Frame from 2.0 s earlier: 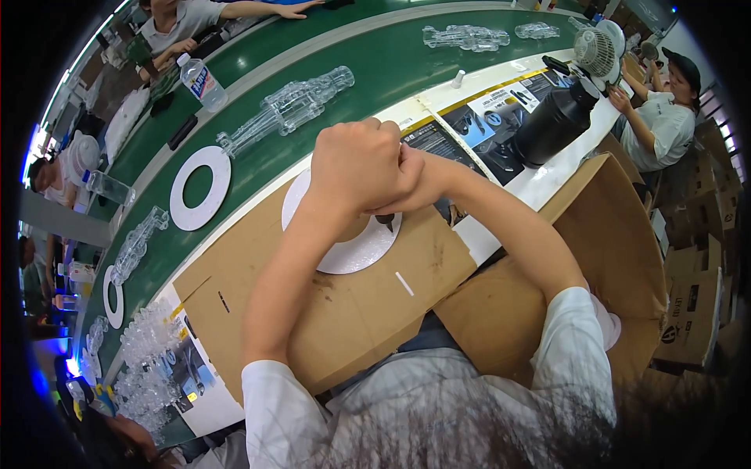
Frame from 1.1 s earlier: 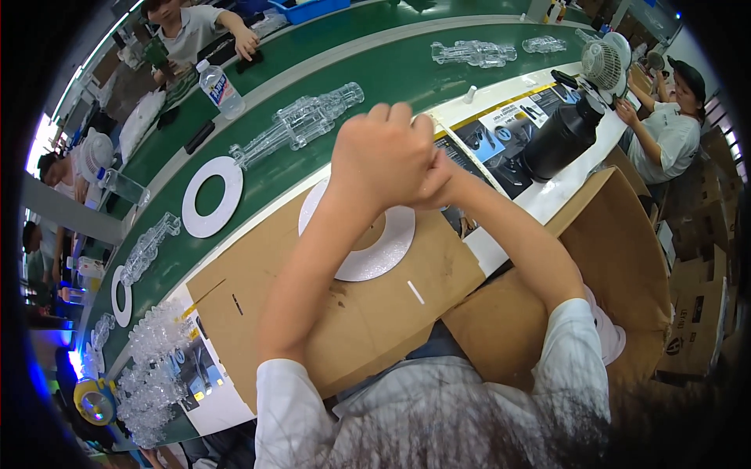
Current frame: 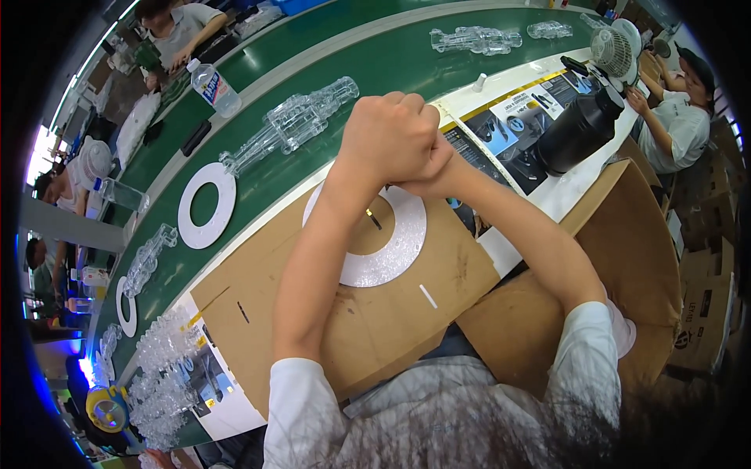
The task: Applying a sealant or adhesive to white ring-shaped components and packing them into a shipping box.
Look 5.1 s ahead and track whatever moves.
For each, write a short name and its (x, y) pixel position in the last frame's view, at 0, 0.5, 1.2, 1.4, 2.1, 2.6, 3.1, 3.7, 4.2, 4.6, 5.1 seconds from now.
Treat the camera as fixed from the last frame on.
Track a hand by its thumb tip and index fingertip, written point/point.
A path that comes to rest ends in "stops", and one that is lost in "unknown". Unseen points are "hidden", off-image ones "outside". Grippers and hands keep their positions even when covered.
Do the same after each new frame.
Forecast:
left hand: (430, 134)/(409, 135) (436, 130)/(413, 131) (434, 127)/(412, 132) (435, 127)/(412, 130) (433, 128)/(410, 131) (433, 129)/(411, 131) (427, 131)/(406, 132) (423, 131)/(405, 131) (427, 128)/(409, 129) (364, 124)/(340, 131) (333, 213)/(304, 201)
right hand: (382, 176)/(379, 157) (394, 164)/(391, 153) (392, 165)/(389, 153) (390, 161)/(384, 146) (390, 160)/(383, 146) (389, 160)/(382, 145) (375, 175)/(371, 152) (375, 177)/(372, 153) (375, 174)/(370, 147) (378, 154)/(386, 148) (378, 162)/(386, 154)

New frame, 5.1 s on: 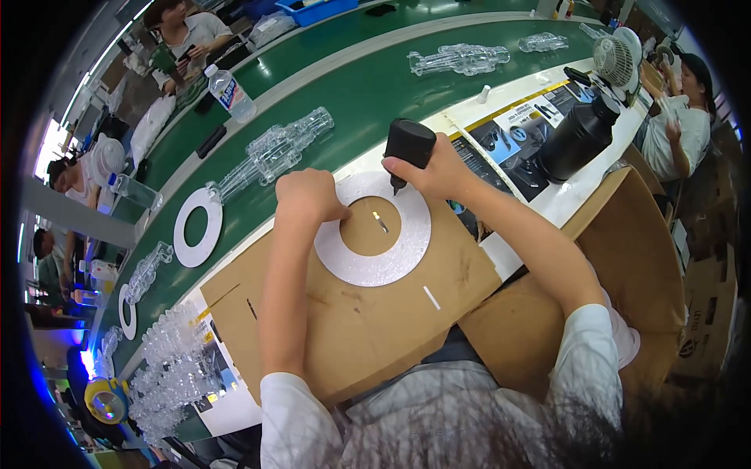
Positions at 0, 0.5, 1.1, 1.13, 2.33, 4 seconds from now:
small black glue bottle: (407, 152) (409, 151) (419, 143) (420, 145) (412, 163) (417, 163)
white flat ring: (372, 227) (372, 227) (389, 239) (391, 243) (396, 246) hidden
left hand: (344, 217)/(317, 205) (343, 219)/(319, 203) (363, 218)/(348, 196) (371, 219)/(359, 195) (383, 222)/(378, 194) unknown
right hand: (388, 168)/(396, 162) (390, 168)/(398, 160) (398, 154)/(397, 146) (397, 155)/(397, 148) (392, 175)/(397, 171) (399, 182)/(406, 174)

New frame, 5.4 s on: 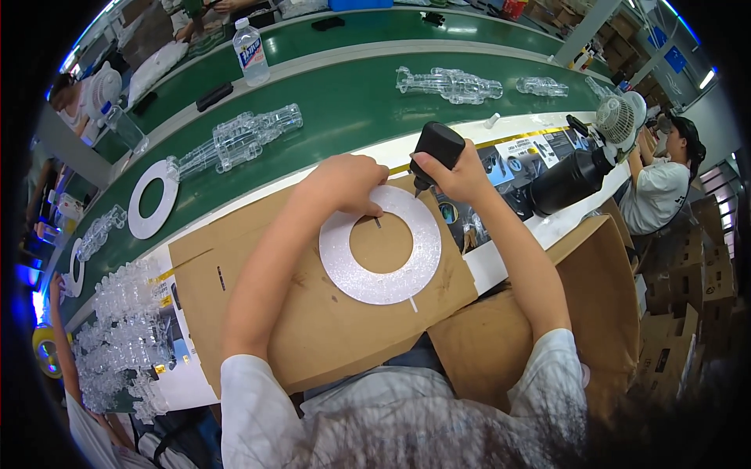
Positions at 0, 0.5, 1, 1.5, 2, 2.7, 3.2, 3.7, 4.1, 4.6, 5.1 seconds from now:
small black glue bottle: (435, 156) (435, 157) (436, 154) (434, 153) (433, 155) (441, 172) (509, 182) (512, 180) (519, 183) stops
white flat ring: (380, 244) (380, 243) (382, 243) (382, 243) (383, 244) (383, 243) (384, 234) (372, 229) (348, 165) (321, 119) (312, 114)
right hand: (416, 159)/(421, 158) (415, 161)/(418, 157) (417, 155)/(415, 153) (412, 157)/(419, 160) (413, 157)/(413, 154) (450, 170)/(422, 148) (515, 184)/(506, 163) (514, 210)/(506, 188) (530, 255)/(526, 235) (562, 339)/(564, 332) (554, 347)/(556, 340)

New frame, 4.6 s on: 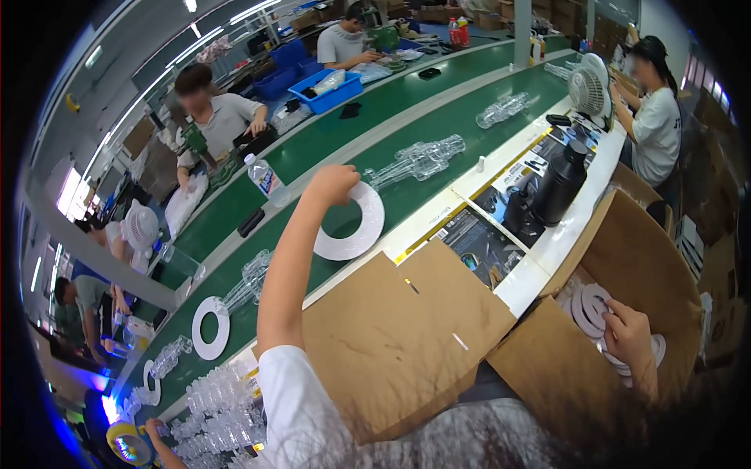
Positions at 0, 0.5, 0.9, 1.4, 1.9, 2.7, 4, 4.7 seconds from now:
white flat ring: (344, 219) (336, 218) (358, 222) (411, 232) stops
white flat ring: hidden hidden hidden hidden (600, 297) (610, 282) (609, 274) (611, 281)
white flat ring: hidden hidden hidden hidden (603, 303) (644, 310) (661, 289) (657, 286)
left hand: (342, 201)/(348, 186) (339, 195)/(345, 187) (445, 236)/(443, 236) (593, 296)/(591, 289) (584, 304)/(579, 294) (613, 278)/(612, 284) (604, 283)/(602, 276) (611, 292)/(608, 285)
right hand: (610, 326)/(608, 319) (613, 336)/(612, 329) (617, 343)/(614, 336) (577, 326)/(579, 303) (602, 317)/(607, 301) (666, 304)/(659, 296) (656, 315)/(658, 311) (651, 311)/(655, 309)

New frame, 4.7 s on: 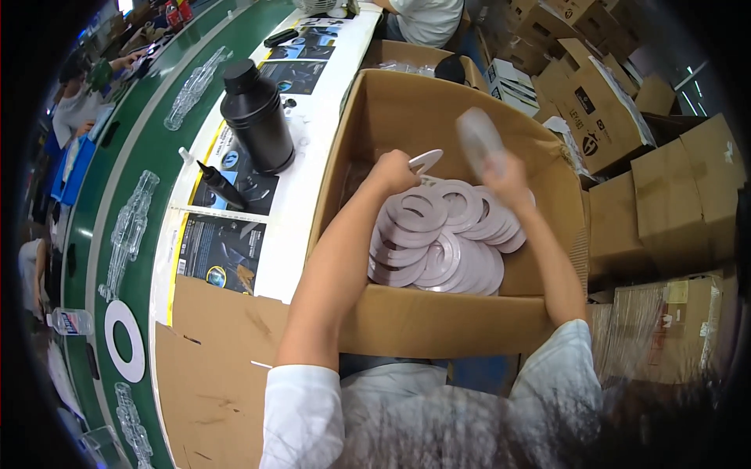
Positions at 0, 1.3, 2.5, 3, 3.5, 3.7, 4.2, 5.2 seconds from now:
white flat ring: (415, 165) (424, 165) (408, 133) (398, 165) (434, 127) (413, 233) (447, 156) (333, 190)
white flat ring: (481, 144) (460, 161) (512, 139) (517, 207) (527, 171) (527, 170) (529, 167) (333, 190)
left hand: (421, 177)/(414, 170) (424, 191)/(415, 185) (419, 155)/(412, 147) (410, 176)/(404, 170) (432, 162)/(428, 150) (424, 216)/(428, 209) (441, 153)/(435, 162) (300, 177)/(271, 132)
right hand: (487, 175)/(492, 169) (477, 180)/(476, 172) (494, 179)/(500, 168) (518, 239)/(516, 227) (515, 194)/(518, 193) (517, 194)/(520, 193) (540, 166)/(523, 161) (491, 201)/(468, 191)

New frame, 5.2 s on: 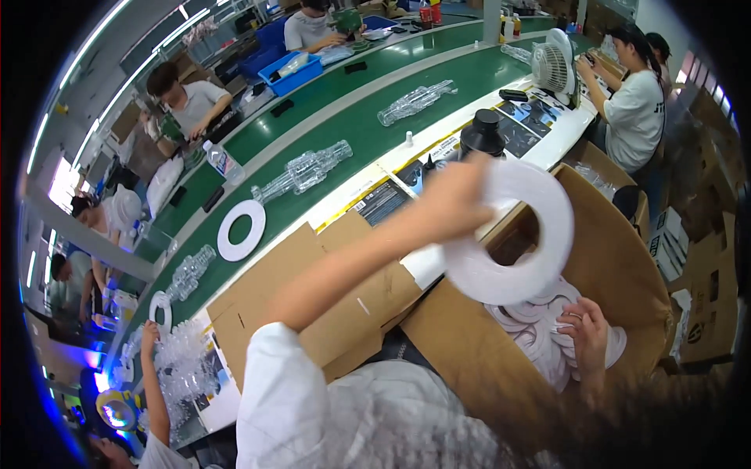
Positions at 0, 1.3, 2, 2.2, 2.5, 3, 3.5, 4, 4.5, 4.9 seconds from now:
white flat ring: (507, 232) (417, 214) stops
white flat ring: (507, 232) (417, 214) stops
white flat ring: hidden (554, 281) (528, 277) (521, 276) (571, 290) (572, 266) (572, 275) (574, 271) (574, 272) (570, 254)
white flat ring: hidden (555, 280) (529, 276) (522, 276) (573, 293) (573, 268) (574, 277) (575, 274) (578, 278) (595, 286)
left hand: (487, 213)/(484, 172) (533, 296)/(532, 287) (512, 302)/(515, 284) (510, 296)/(514, 281) (579, 274)/(566, 285) (584, 259)/(571, 269) (583, 254)/(568, 266) (589, 256)/(574, 268) (587, 262)/(574, 270) (568, 231)/(569, 246)
right hand: (591, 314)/(582, 298) (550, 344)/(550, 345) (560, 331)/(560, 333) (556, 323)/(557, 322) (573, 300)/(573, 297) (559, 276)/(559, 274) (564, 279)/(563, 277) (570, 277)/(567, 274) (575, 288)/(576, 278) (618, 278)/(602, 276)

